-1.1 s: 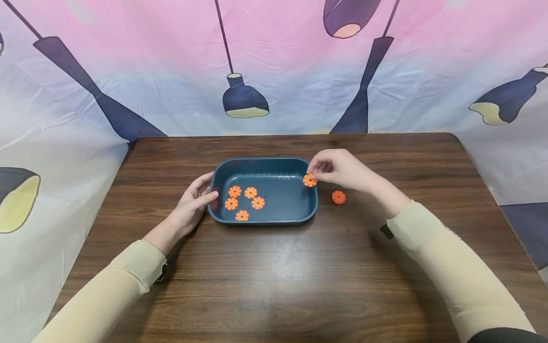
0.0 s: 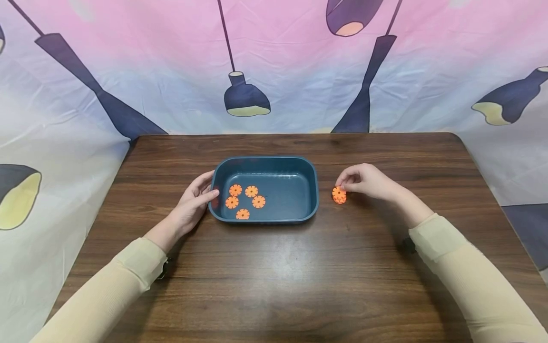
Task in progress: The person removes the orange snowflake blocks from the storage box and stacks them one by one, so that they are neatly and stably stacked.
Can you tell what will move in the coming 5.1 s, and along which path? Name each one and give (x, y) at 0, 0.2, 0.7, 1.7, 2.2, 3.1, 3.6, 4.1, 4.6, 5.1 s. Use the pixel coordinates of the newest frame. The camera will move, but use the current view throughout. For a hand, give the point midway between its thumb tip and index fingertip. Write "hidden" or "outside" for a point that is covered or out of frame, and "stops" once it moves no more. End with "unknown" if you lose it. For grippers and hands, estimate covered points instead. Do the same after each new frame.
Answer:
right hand: (334, 187) (334, 189) (334, 189) (327, 177) (302, 172) (263, 190) (252, 196) (249, 200) stops

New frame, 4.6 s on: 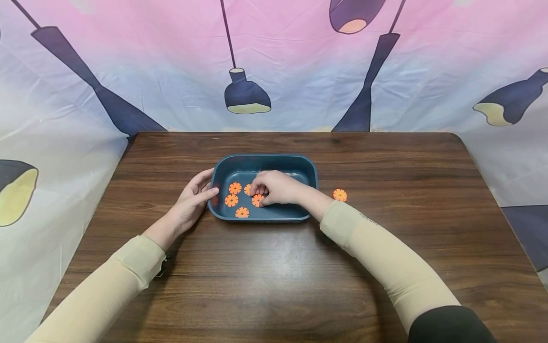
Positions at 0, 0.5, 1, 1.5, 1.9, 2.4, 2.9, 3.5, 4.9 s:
orange snowflake block: (258, 200) (260, 199) (265, 197) (282, 184) (306, 176) (329, 177) (340, 187) (340, 195) (340, 195)
right hand: (248, 201) (250, 202) (257, 196) (277, 181) (300, 172) (324, 172) (333, 181) (334, 189) (324, 175)

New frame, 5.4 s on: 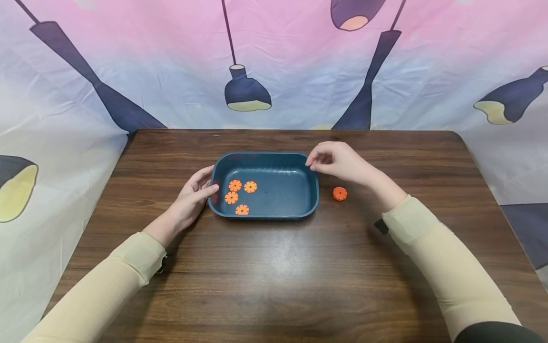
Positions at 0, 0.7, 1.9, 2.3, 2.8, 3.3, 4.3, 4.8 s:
orange snowflake block: (242, 210) (242, 210) (242, 210) (242, 210) (242, 209) (245, 209) (268, 194) (294, 183)
right hand: (303, 166) (270, 182) (236, 205) (234, 209) (233, 211) (236, 210) (260, 191) (288, 179)

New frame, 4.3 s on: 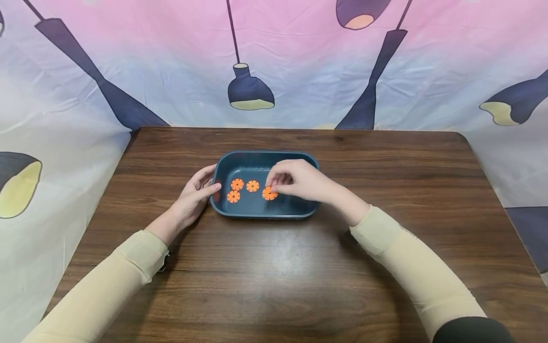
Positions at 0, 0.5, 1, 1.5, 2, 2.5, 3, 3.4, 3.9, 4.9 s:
orange snowflake block: (270, 193) (297, 183) (324, 181) (339, 182) (342, 190) stops
right hand: (263, 190) (291, 178) (319, 176) (335, 178) (338, 184) (339, 186) (338, 187) (339, 185) (325, 172) (278, 174)

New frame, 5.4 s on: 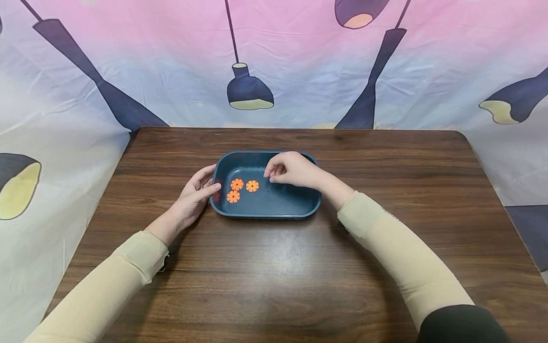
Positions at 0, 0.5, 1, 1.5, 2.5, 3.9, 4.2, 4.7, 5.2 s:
orange snowflake block: (253, 186) (253, 186) (253, 186) (252, 186) (257, 187) (306, 171) (323, 169) (342, 179) (343, 189)
right hand: (261, 179) (252, 181) (245, 184) (243, 186) (249, 187) (300, 165) (318, 164) (336, 175) (337, 183)

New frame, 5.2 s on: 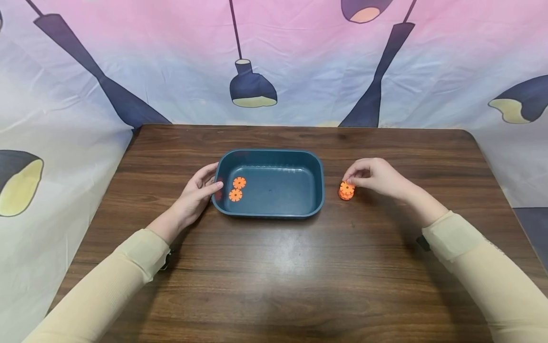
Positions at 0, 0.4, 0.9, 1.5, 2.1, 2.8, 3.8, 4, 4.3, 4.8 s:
right hand: (341, 182) (340, 185) (340, 185) (341, 185) (340, 181) (308, 157) (253, 164) (243, 170) (232, 178) (227, 189)

